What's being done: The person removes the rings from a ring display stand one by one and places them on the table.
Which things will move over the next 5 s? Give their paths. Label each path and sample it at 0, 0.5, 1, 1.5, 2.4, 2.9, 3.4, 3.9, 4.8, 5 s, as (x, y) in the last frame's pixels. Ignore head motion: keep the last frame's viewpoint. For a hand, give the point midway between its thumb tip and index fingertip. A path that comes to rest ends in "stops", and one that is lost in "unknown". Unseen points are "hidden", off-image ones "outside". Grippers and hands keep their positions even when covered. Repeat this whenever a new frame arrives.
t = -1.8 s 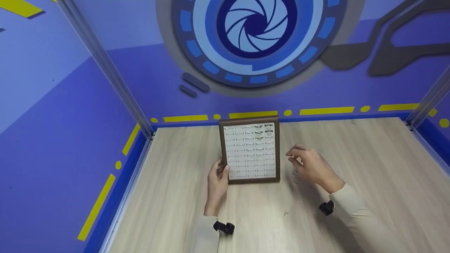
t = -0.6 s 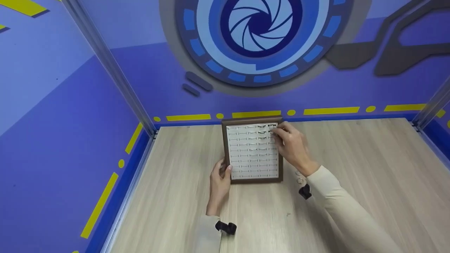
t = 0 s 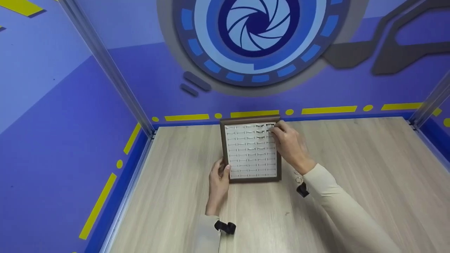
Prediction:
dark metal ring: (270, 131) (270, 131) (271, 131) (271, 131) (278, 139) (288, 146) (296, 153) (302, 161) (306, 174) (306, 175)
right hand: (274, 134) (274, 135) (275, 135) (276, 136) (282, 144) (291, 151) (299, 160) (304, 168) (309, 179) (309, 180)

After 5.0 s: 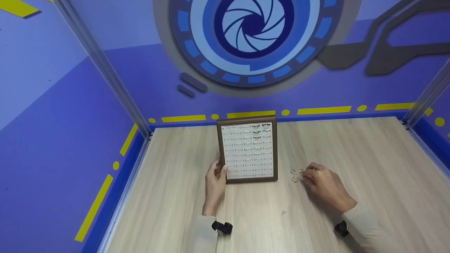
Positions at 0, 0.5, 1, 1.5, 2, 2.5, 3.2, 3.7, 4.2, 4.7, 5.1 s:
right hand: (305, 180) (305, 182) (306, 183) (305, 182) (302, 167) (290, 151) (273, 131) (268, 129) (269, 129) (270, 129) (272, 132)

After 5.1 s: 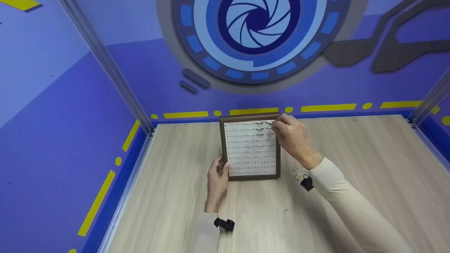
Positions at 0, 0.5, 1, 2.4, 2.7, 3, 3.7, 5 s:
thin silver ring: (271, 124) (276, 130) (279, 133) (302, 149) (305, 153) (308, 158) (311, 166) (312, 169)
right hand: (275, 129) (279, 135) (282, 139) (305, 156) (308, 159) (311, 164) (315, 172) (316, 178)

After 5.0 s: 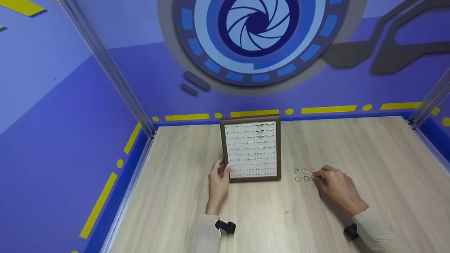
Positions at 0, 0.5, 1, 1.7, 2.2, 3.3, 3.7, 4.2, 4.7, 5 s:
right hand: (317, 179) (317, 181) (317, 181) (307, 166) (289, 157) (268, 141) stops

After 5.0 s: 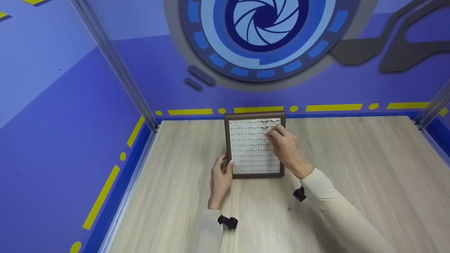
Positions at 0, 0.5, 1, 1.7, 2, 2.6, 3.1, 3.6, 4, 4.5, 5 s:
small metal ring: (266, 134) (274, 141) (283, 151) (295, 171) (299, 177) (302, 183) stops
right hand: (270, 138) (277, 145) (288, 157) (298, 176) (301, 180) (305, 187) (305, 189) (306, 190) (305, 189) (303, 184) (295, 160)

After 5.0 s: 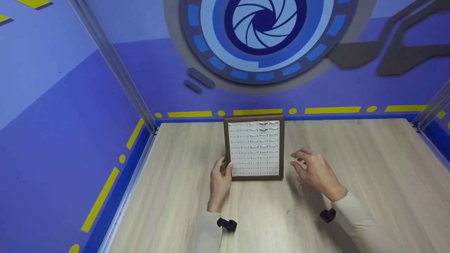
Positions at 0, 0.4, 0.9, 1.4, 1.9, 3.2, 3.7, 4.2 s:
silver ring: (264, 130) (264, 130) (264, 130) (264, 130) (263, 130) (265, 132) (274, 140) (286, 150)
right hand: (294, 163) (283, 152) (275, 142) (269, 136) (265, 133) (267, 138) (277, 145) (289, 155)

